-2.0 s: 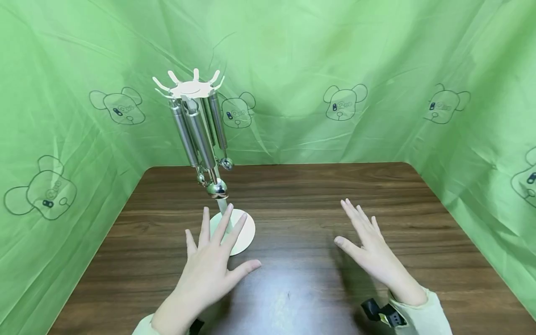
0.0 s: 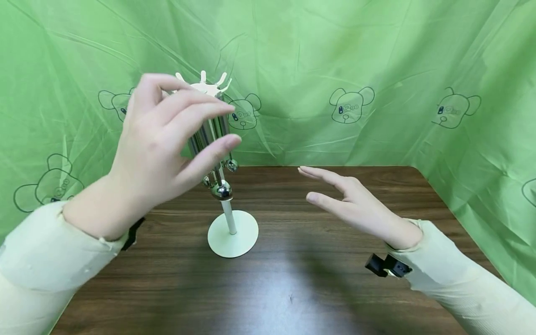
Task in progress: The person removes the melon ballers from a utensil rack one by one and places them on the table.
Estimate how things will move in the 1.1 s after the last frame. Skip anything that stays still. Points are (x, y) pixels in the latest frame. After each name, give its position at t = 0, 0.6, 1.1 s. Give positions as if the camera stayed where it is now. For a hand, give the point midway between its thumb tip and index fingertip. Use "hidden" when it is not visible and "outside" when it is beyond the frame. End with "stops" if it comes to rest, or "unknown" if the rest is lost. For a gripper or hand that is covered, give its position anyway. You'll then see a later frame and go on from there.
left hand: (230, 124) (230, 76) (222, 75)
right hand: (302, 182) (283, 177) (263, 174)

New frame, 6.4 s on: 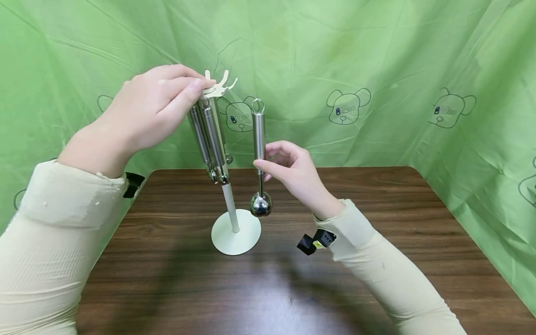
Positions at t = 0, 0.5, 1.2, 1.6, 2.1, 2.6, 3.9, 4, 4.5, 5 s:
large steel melon baller: (260, 157) (273, 179) (287, 206) (289, 213) (290, 218) (289, 221) (288, 229) (287, 231) stops
left hand: (203, 81) (205, 83) (205, 88) (211, 88) (215, 86) (217, 85) (215, 87) (214, 87) (203, 88) (204, 86)
right hand: (255, 159) (269, 178) (284, 200) (287, 207) (287, 211) (287, 214) (286, 221) (286, 221) (287, 223) (287, 225)

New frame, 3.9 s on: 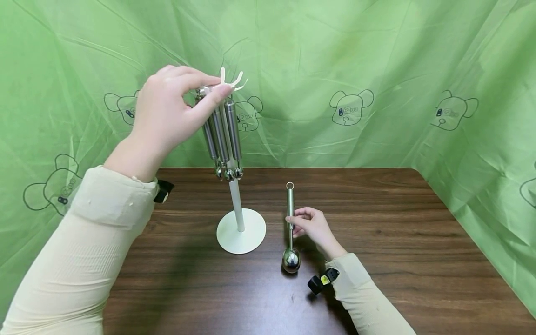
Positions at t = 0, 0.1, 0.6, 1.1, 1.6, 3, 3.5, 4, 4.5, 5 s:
left hand: (222, 85) (222, 86) (211, 86) (212, 85) (213, 84) (214, 84) (214, 84) (214, 85) (215, 86) (220, 87)
right hand: (288, 219) (288, 220) (289, 222) (289, 224) (289, 228) (287, 228) (287, 228) (293, 218) (289, 205) (282, 198)

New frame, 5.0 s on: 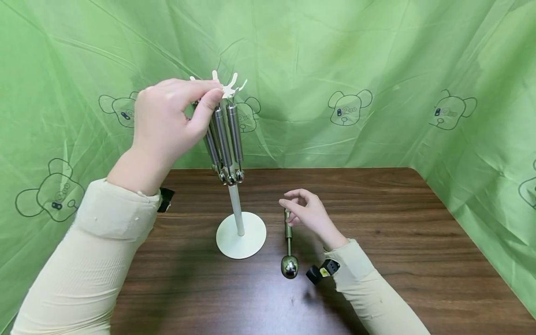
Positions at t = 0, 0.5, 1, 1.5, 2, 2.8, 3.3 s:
right hand: (281, 200) (275, 192) (267, 186) (256, 170) (244, 157) (234, 153) (237, 152)

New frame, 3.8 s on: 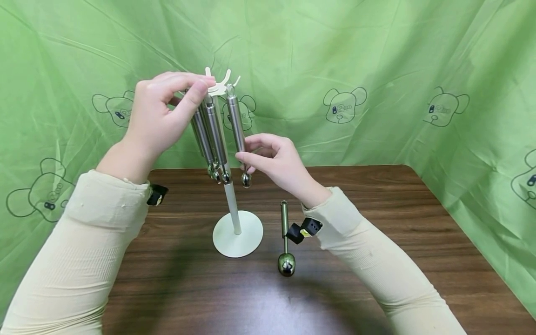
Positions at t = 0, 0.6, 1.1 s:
small steel melon baller: (238, 135) (245, 136) (264, 154)
right hand: (236, 151) (241, 151) (259, 167)

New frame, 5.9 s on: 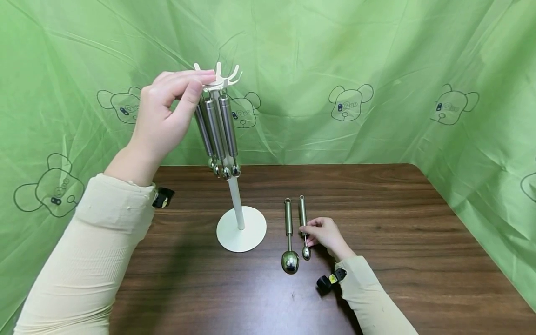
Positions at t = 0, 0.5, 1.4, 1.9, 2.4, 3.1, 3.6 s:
left hand: (203, 78) (203, 79) (203, 79) (203, 79) (205, 79) (208, 81) (213, 81)
right hand: (301, 231) (301, 231) (301, 229) (303, 227) (303, 205) (285, 180) (272, 166)

